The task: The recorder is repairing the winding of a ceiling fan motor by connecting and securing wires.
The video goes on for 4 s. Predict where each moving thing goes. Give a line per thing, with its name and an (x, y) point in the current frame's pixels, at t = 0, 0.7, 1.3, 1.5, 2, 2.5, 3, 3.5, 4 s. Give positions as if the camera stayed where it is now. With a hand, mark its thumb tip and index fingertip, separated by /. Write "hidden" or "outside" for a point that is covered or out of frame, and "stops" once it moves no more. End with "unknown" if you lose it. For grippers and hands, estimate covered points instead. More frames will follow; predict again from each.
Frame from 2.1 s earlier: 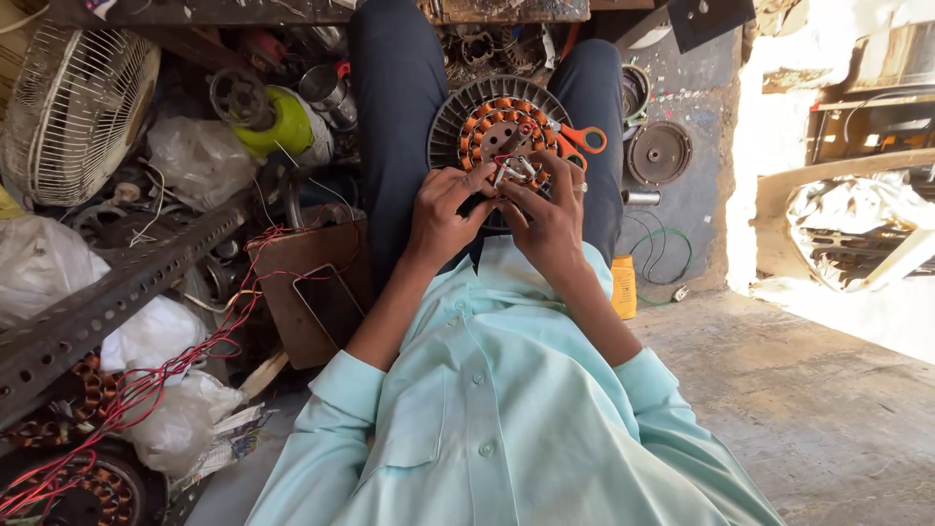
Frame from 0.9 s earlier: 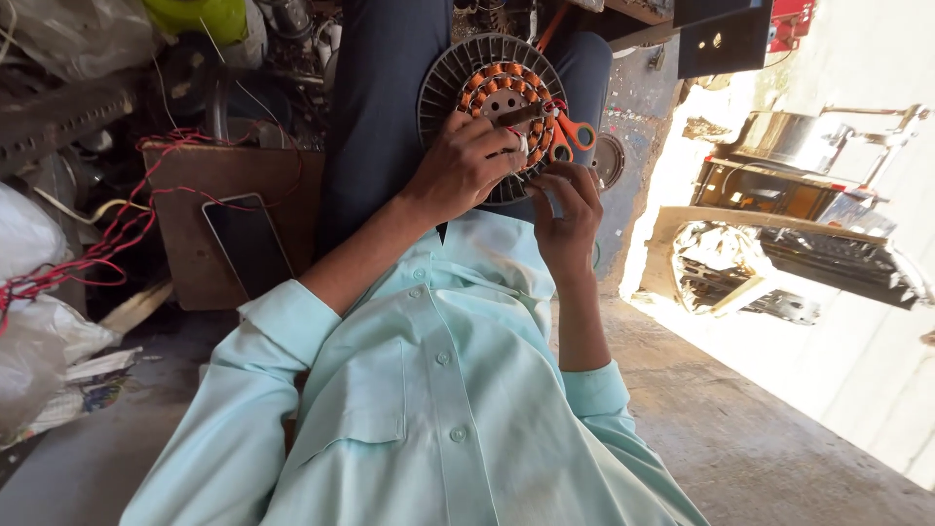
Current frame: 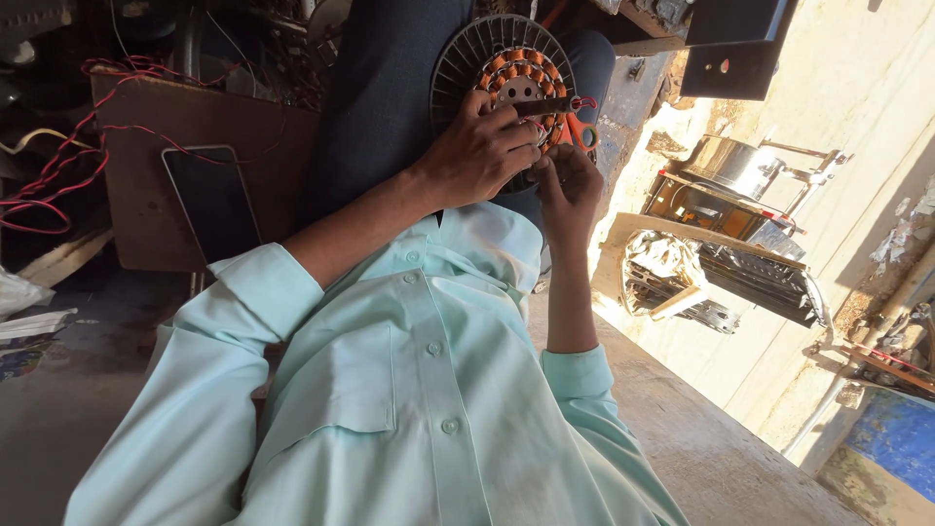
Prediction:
right hand: (545, 158)/(545, 156) (535, 160)/(536, 154) (537, 178)/(546, 164) (534, 176)/(548, 156) (548, 164)/(536, 169) (539, 168)/(543, 165) (536, 161)/(542, 155) (534, 176)/(530, 170) (538, 173)/(532, 174)

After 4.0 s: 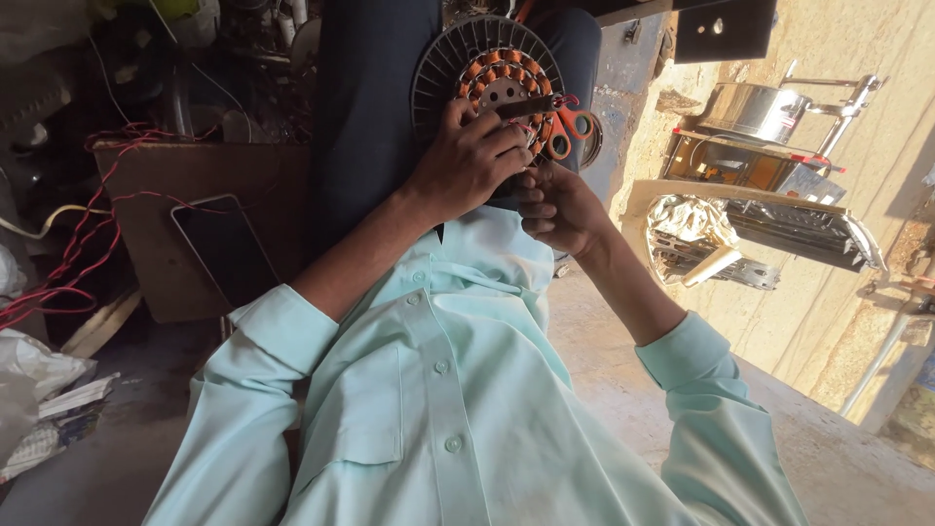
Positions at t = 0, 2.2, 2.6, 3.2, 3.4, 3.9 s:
right hand: (536, 176)/(530, 179) (530, 185)/(522, 197) (529, 181)/(523, 198) (511, 196)/(513, 180) (515, 184)/(507, 189) (527, 183)/(528, 177)

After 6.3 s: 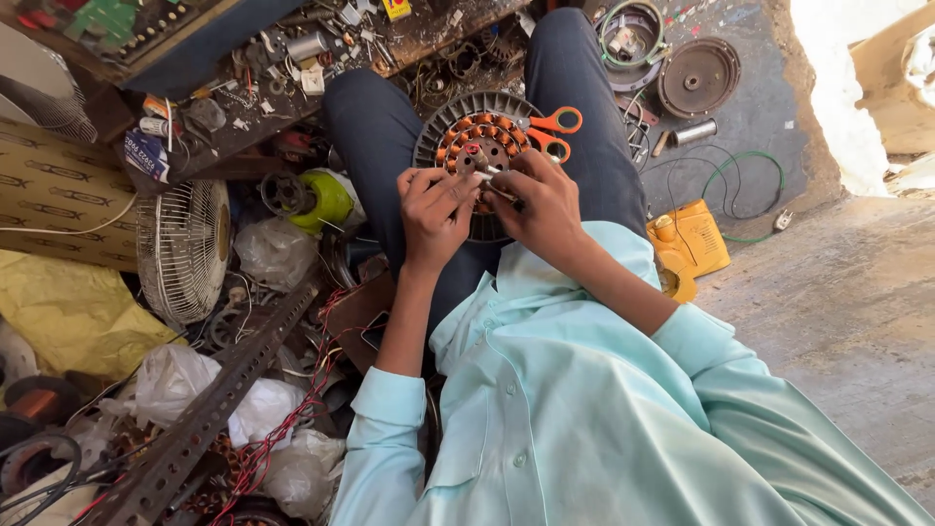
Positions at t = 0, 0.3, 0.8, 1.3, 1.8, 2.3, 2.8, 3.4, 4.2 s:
fan motor stator with copper coils: (482, 156) (479, 154) (484, 144) (481, 148) (478, 159) (473, 175) (474, 176) (471, 179) (465, 177)
left hand: (477, 188)/(479, 170) (487, 178)/(493, 165) (478, 171)/(486, 169) (474, 171)/(473, 172) (456, 183)/(454, 177) (460, 152)/(451, 155) (448, 162)/(446, 168) (440, 152)/(440, 157) (404, 172)/(421, 179)
right hand: (490, 199)/(497, 177) (490, 191)/(498, 184) (486, 191)/(493, 184) (489, 194)/(496, 183) (498, 193)/(505, 174) (501, 182)/(504, 177) (504, 181)/(512, 182) (505, 181)/(510, 183) (488, 186)/(489, 179)

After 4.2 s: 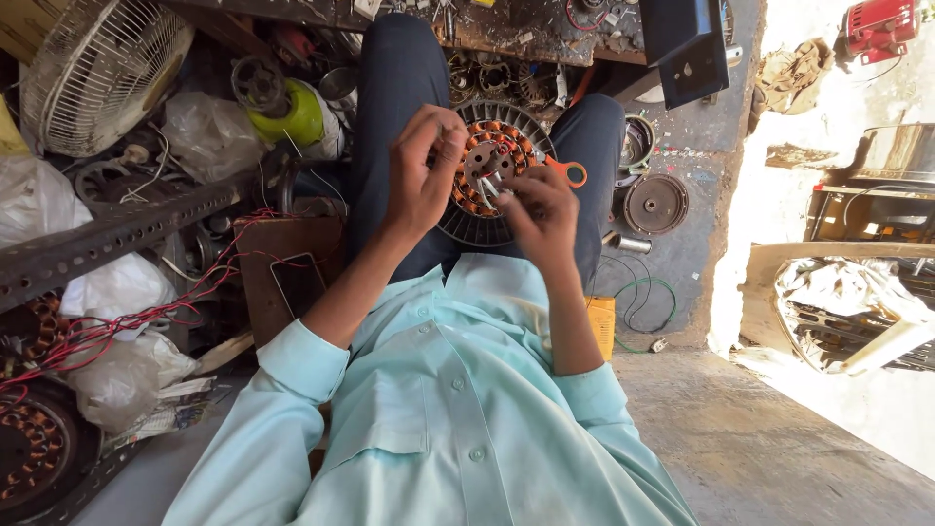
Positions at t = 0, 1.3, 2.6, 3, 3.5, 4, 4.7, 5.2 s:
fan motor stator with copper coils: (489, 169) (480, 176) (482, 181) (478, 180) (474, 186) (470, 179) (465, 176) (461, 148)
left hand: (458, 128)/(463, 145) (504, 146)/(492, 144) (479, 119)/(479, 117) (505, 130)/(502, 128) (513, 139)/(489, 139) (502, 119)/(489, 129) (495, 153)/(505, 134) (473, 144)/(456, 142)
right hand: (505, 190)/(508, 184) (495, 201)/(501, 201) (498, 200)/(504, 202) (499, 199)/(503, 202) (490, 194)/(500, 196) (484, 182)/(496, 191) (486, 185)/(500, 182) (516, 180)/(519, 176)

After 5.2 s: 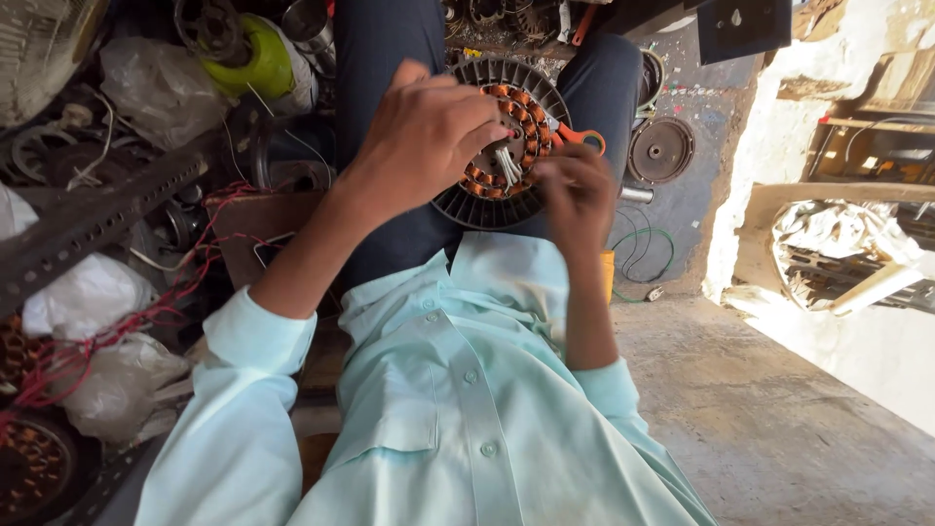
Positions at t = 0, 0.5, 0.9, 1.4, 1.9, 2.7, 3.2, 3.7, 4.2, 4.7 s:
fan motor stator with copper coils: (497, 143) (487, 146) (492, 145) (487, 138) (483, 147) (490, 143) (493, 177) stops
orange-handled scissors: (571, 137) (569, 141) (576, 232) (529, 206) (524, 193) (585, 148) (573, 191) (536, 213) (544, 214) (544, 214)
left hand: (507, 136)/(485, 132) (464, 127)/(460, 141) (461, 149)/(477, 113) (492, 158)/(512, 123) (481, 144)/(492, 163) (432, 106)/(463, 136) (611, 367)/(598, 318) outside/(640, 486) (383, 211)/(371, 165) (350, 138)/(339, 114)
right hand: (539, 166)/(542, 161) (573, 164)/(578, 125) (563, 252)/(568, 213) (545, 246)/(540, 200) (543, 242)/(512, 213) (587, 190)/(603, 146) (558, 207)/(566, 187) (527, 213)/(533, 201) (542, 162)/(540, 156) outside

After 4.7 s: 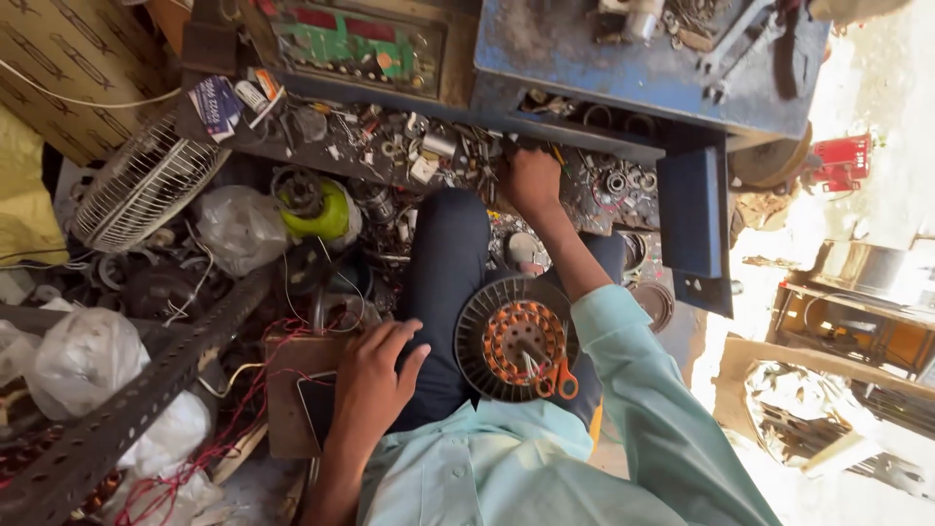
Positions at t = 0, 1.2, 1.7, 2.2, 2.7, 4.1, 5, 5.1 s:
orange-handled scissors: (560, 373) (560, 373) (560, 373) (560, 373) (560, 373) (560, 373) (584, 344) (584, 347)
small white insulation paper piece: hidden (553, 314) (552, 393) (552, 469) outside (578, 442) (558, 443) (557, 440)
left hand: (427, 347)/(418, 325) (549, 340)/(549, 341) outside/(540, 525) outside outside (578, 454)/(574, 447) (552, 442)/(550, 441) (550, 440)/(548, 439)
right hand: (502, 162)/(504, 146) (568, 328)/(562, 314) (562, 459)/(558, 461) outside outside (582, 438)/(580, 429) (588, 400)/(599, 378) (583, 400)/(601, 371)

